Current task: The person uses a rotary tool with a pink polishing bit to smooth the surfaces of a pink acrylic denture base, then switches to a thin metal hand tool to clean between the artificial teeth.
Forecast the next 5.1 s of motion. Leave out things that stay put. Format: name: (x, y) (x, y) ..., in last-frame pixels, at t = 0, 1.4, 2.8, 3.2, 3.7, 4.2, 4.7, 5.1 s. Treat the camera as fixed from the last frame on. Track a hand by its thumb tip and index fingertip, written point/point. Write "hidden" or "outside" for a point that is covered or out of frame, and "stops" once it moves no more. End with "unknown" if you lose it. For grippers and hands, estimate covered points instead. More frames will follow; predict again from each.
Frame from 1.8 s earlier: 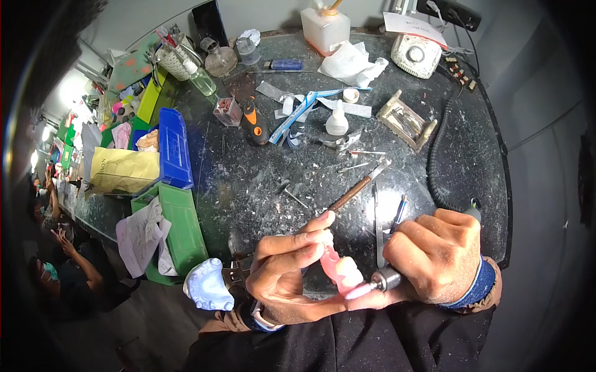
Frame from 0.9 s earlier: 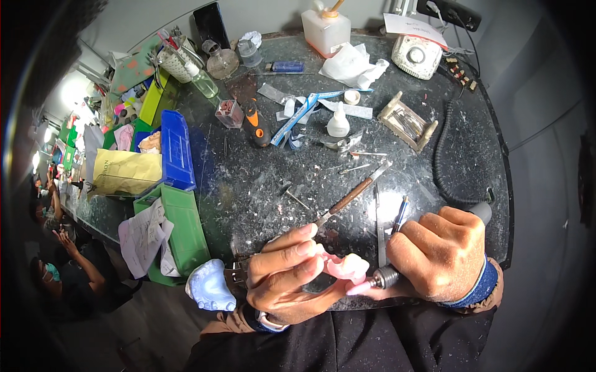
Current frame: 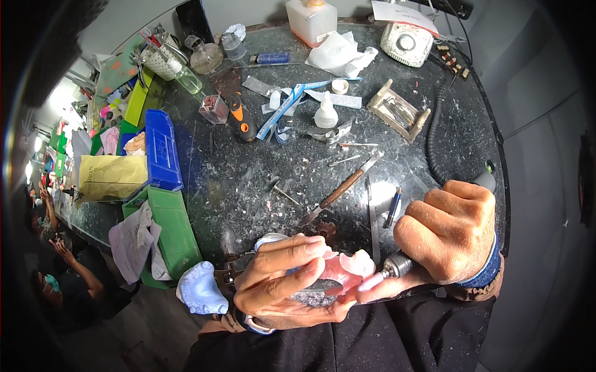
pink acrylic partial denture: (347, 270) (355, 279) (344, 313) (330, 294) (331, 293) (337, 291) (339, 283) (346, 281)
corded rotary handpiece with pink bit: (429, 237) (434, 233) (423, 294) (392, 272) (389, 271) (399, 262) (415, 250) (423, 248)
left hand: (351, 296)/(324, 259) (357, 304)/(329, 279) (342, 344)/(353, 265) (341, 334)/(333, 257) (343, 321)/(332, 250) (345, 327)/(334, 254) (350, 316)/(317, 247) (350, 316)/(319, 247)
right hand: (364, 281)/(428, 245) (368, 278)/(429, 241) (374, 325)/(369, 281) (341, 329)/(372, 271) (340, 330)/(365, 268) (348, 327)/(379, 268) (347, 306)/(410, 255) (357, 295)/(420, 256)

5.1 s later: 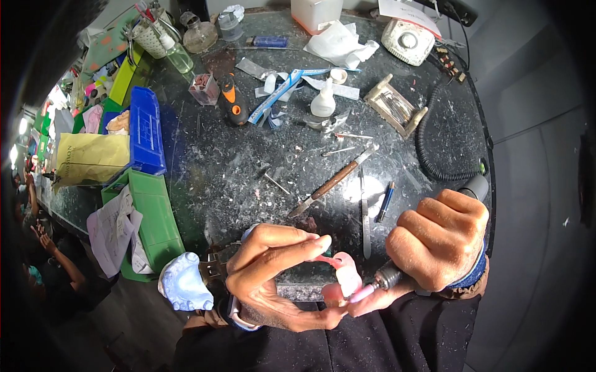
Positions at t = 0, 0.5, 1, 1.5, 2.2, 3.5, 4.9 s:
pink acrylic partial denture: (344, 276) (345, 276) (329, 269) (324, 249) (336, 259) (320, 243) (327, 249)
corded rotary handpiece with pink bit: (424, 244) (427, 241) (435, 259) (407, 265) (413, 251) (386, 252) (424, 246)
left hand: (347, 313)/(317, 241) (350, 313)/(321, 239) (349, 284)/(303, 243) (334, 254)/(294, 247) (355, 307)/(294, 223) (341, 274)/(305, 235) (305, 308)/(287, 240)
right hand: (356, 291)/(421, 252) (356, 286)/(428, 246) (358, 303)/(378, 257) (349, 270)/(340, 241) (351, 275)/(344, 219) (335, 302)/(359, 251) (379, 271)/(361, 238)

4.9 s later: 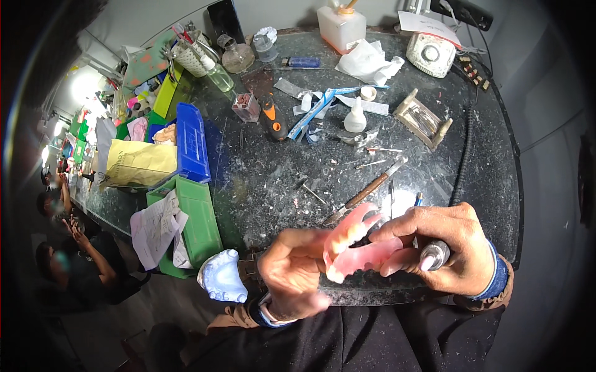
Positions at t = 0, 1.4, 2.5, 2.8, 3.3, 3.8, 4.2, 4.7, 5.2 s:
pink acrylic partial denture: (353, 247) (338, 262) (344, 265) (346, 260) (348, 259) (348, 258) (346, 255) (345, 249) (356, 249)
corded rotary handpiece with pink bit: (441, 247) (410, 248) (416, 246) (416, 244) (414, 243) (416, 240) (409, 247) (421, 241) (421, 241)
left hand: (329, 300)/(318, 238) (352, 287)/(315, 265) (340, 277)/(343, 273) (333, 283)/(336, 277) (327, 282)/(328, 270) (336, 292)/(326, 262) (332, 270)/(324, 262) (354, 276)/(331, 267) (354, 278)/(339, 272)
right hand: (399, 270)/(383, 238) (350, 275)/(402, 251) (354, 272)/(408, 250) (354, 267)/(406, 247) (358, 264)/(404, 246) (359, 261)/(405, 243) (352, 270)/(393, 242) (374, 257)/(405, 236) (388, 246)/(407, 237)

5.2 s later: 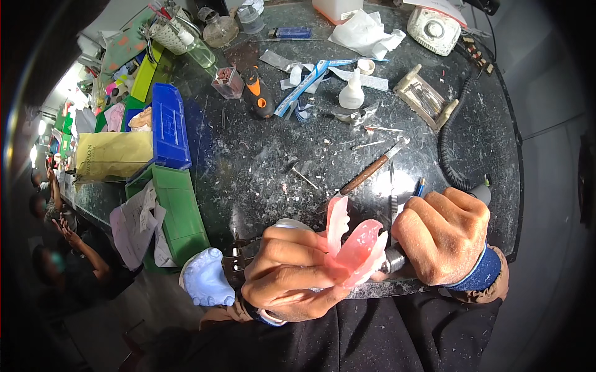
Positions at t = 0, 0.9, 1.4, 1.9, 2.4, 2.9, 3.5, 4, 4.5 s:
pink acrylic partial denture: (354, 246) (353, 235) (344, 237) (324, 239) (328, 239) (345, 246) (337, 260) stops
corded rotary handpiece with pink bit: (427, 238) (426, 271) (431, 258) (422, 248) (425, 255) (438, 274) (430, 251) (425, 250) (426, 242)
left hand: (351, 278)/(335, 275) (361, 284)/(342, 253) (356, 276)/(340, 263) (352, 269)/(344, 267) (354, 268)/(344, 266) (329, 259)/(291, 216) (334, 275)/(320, 256) (329, 268)/(321, 245) (320, 271)/(308, 220)
right hand: (390, 243)/(412, 233) (385, 279)/(358, 264) (362, 295)/(393, 254) (350, 278)/(415, 251) (353, 278)/(406, 248) (372, 273)/(380, 241) (356, 269)/(424, 255) (394, 250)/(420, 253) (379, 248)/(418, 251)

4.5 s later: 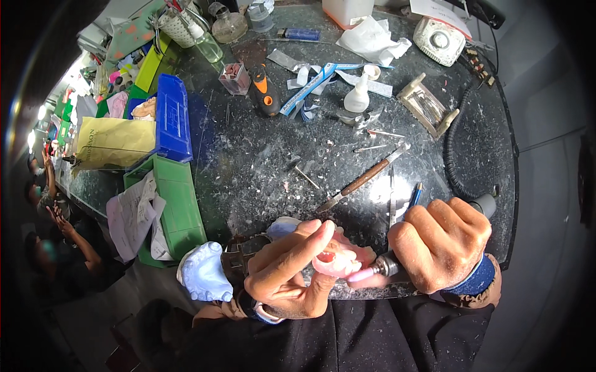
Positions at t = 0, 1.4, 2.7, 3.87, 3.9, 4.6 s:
pink acrylic partial denture: (339, 255) (350, 251) (352, 255) (367, 271) stops
corded rotary handpiece with pink bit: (426, 243) (425, 231) (424, 228) (425, 248) (425, 248) (423, 253)
left hand: (322, 268)/(314, 216) (353, 259)/(351, 206) (355, 263)/(364, 215) (364, 322)/(360, 234) (364, 322)/(360, 234) (366, 318)/(359, 237)
right hand: (380, 247)/(418, 251) (364, 277)/(415, 236) (368, 280)/(412, 231) (371, 314)/(405, 256) (370, 315)/(406, 256) (370, 311)/(393, 251)

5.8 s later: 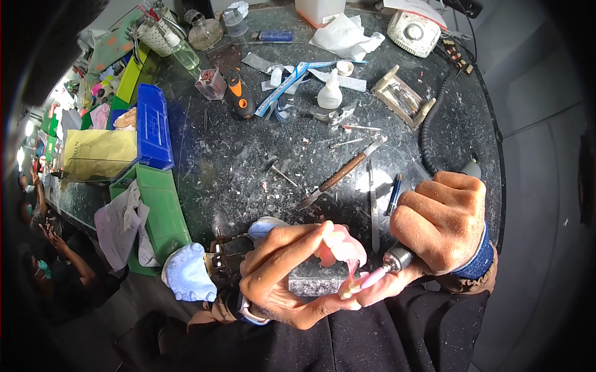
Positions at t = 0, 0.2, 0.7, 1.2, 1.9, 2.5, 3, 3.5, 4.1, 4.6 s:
pink acrylic partial denture: (346, 256) (347, 258) (343, 258) (333, 243) (332, 232) (328, 236) (325, 239) (322, 241) (319, 252) (316, 259)
corded rotary handpiece with pink bit: (424, 232) (422, 234) (406, 239) (415, 233) (425, 227) (421, 226) (415, 224) (420, 232) (417, 239) (418, 240)
left hand: (357, 306)/(323, 224) (354, 308)/(318, 223) (345, 317)/(319, 217) (349, 285)/(306, 212) (345, 262)/(298, 210) (346, 267)/(292, 210) (347, 271)/(291, 212) (347, 272)/(288, 224) (343, 268)/(285, 242) (340, 262)/(285, 249)
right hand: (359, 281)/(423, 235) (360, 288)/(419, 238) (353, 292)/(388, 240) (355, 302)/(402, 234) (355, 270)/(419, 231) (353, 274)/(411, 228) (350, 282)/(404, 227) (349, 287)/(410, 238) (343, 271)/(409, 242) (337, 266)/(412, 245)

